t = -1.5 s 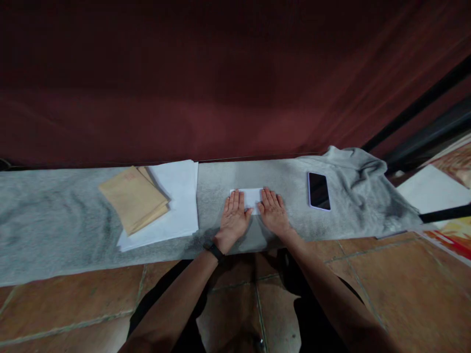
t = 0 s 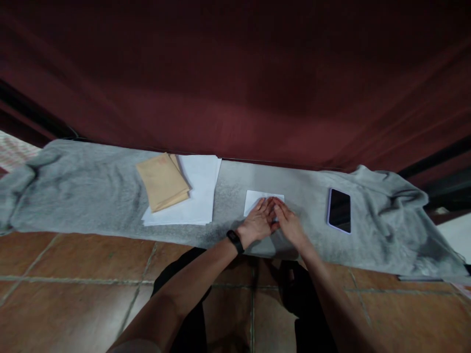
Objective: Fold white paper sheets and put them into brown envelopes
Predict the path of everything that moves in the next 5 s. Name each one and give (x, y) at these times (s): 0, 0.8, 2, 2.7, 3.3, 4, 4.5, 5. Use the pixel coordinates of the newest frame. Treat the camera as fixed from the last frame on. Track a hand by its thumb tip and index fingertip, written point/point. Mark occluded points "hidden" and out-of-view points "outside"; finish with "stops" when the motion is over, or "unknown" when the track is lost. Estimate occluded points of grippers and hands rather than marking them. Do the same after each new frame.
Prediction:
left hand: (280, 225)/(279, 206) (264, 214)/(258, 197) (257, 198)/(257, 189) (248, 200)/(256, 181) (259, 208)/(262, 194) (258, 219)/(258, 201) (251, 215)/(248, 199) (264, 216)/(269, 200)
right hand: (277, 208)/(272, 200) (274, 209)/(278, 195) (261, 216)/(263, 201) (283, 206)/(285, 202) (283, 212)/(285, 203) (264, 218)/(269, 203) (273, 218)/(281, 204) (263, 209)/(262, 197)

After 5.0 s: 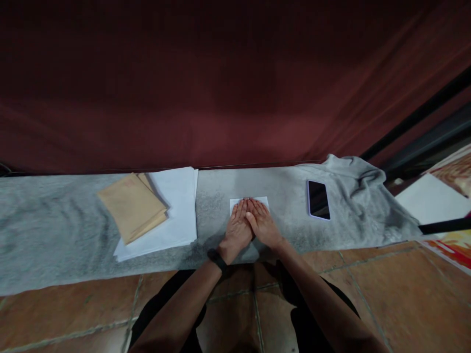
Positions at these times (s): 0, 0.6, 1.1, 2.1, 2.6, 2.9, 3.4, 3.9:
left hand: (251, 221)/(253, 204) (246, 217)/(238, 201) (249, 227)/(243, 208) (260, 250)/(244, 222) (249, 232)/(238, 212) (251, 227)/(251, 208) (245, 218)/(243, 202) (244, 216)/(234, 201)
right hand: (248, 215)/(246, 202) (257, 215)/(261, 199) (261, 218)/(265, 203) (260, 237)/(263, 216) (263, 229)/(265, 212) (248, 223)/(250, 208) (250, 218)/(252, 203) (257, 215)/(263, 199)

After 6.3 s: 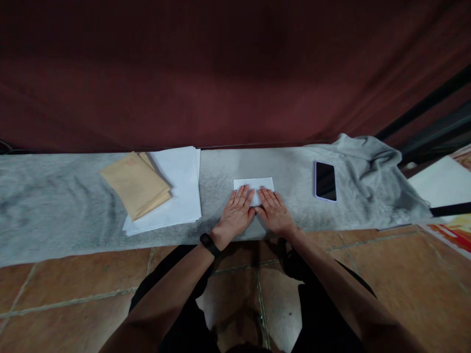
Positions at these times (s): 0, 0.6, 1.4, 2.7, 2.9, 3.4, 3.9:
left hand: (253, 210)/(253, 192) (244, 207)/(243, 192) (241, 183)/(240, 184) (252, 206)/(252, 189) (251, 209)/(250, 190) (248, 209)/(237, 192) (256, 205)/(257, 189)
right hand: (257, 209)/(258, 192) (264, 207)/(269, 190) (274, 185)/(273, 193) (254, 206)/(254, 191) (255, 209)/(259, 192) (264, 209)/(270, 192) (254, 201)/(254, 188)

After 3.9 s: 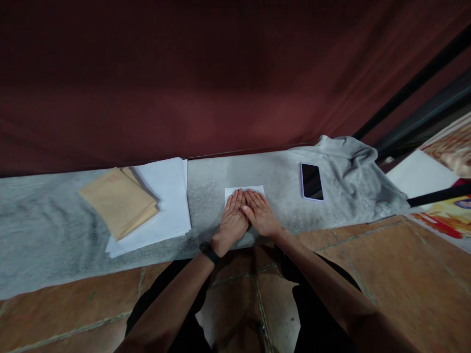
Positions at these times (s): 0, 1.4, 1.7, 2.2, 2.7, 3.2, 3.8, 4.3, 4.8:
left hand: (247, 211)/(246, 195) (243, 215)/(239, 199) (240, 218)/(237, 201) (242, 227)/(237, 209) (248, 212)/(247, 196) (244, 204)/(241, 190) (242, 201)/(227, 187) (251, 218)/(251, 200) (255, 219)/(250, 201)
right hand: (245, 208)/(244, 194) (252, 201)/(260, 186) (254, 202)/(260, 188) (247, 225)/(251, 208) (252, 207)/(252, 197) (248, 201)/(251, 188) (256, 202)/(263, 187) (249, 216)/(250, 199) (254, 212)/(256, 195)

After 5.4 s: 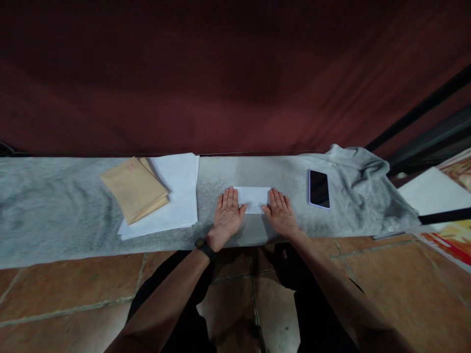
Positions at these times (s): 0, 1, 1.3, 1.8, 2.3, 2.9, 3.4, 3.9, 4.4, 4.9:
folded white paper: (252, 200) (255, 201) (252, 186) (244, 199) stops
left hand: (244, 206)/(235, 191) (244, 200)/(242, 180) (238, 191)/(243, 189) (225, 210)/(235, 206) (245, 209)/(247, 193) (240, 206)/(231, 191) (243, 210)/(240, 193) (239, 214)/(235, 198) (229, 211)/(225, 196) (147, 201)/(119, 200)
right hand: (264, 207)/(271, 193) (263, 191)/(259, 190) (267, 186)/(260, 188) (260, 211)/(252, 211) (245, 206)/(243, 194) (249, 207)/(257, 191) (253, 205)/(258, 190) (247, 210)/(251, 193) (251, 207)/(261, 192) (243, 210)/(248, 195)

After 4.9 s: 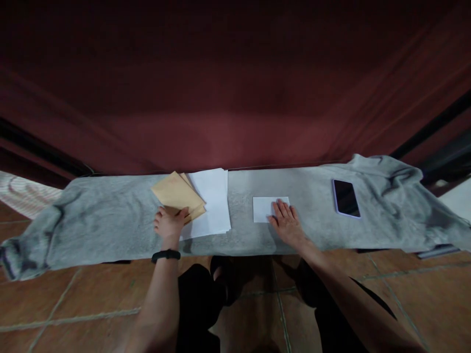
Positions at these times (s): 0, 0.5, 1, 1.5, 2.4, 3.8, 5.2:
brown envelope: (176, 193) (165, 196) (227, 189) (251, 199) (257, 208) (257, 211) (236, 212)
left hand: (187, 209)/(166, 208) (164, 208)/(157, 209) (245, 205)/(239, 206) (261, 215)/(255, 214) (265, 228)/(265, 195) (264, 231)/(263, 198) (238, 229)/(238, 196)
right hand: (271, 218)/(274, 204) (272, 218)/(275, 205) (265, 208)/(263, 198) (275, 209)/(270, 204) (282, 209)/(279, 211) (280, 204)/(278, 211) unknown

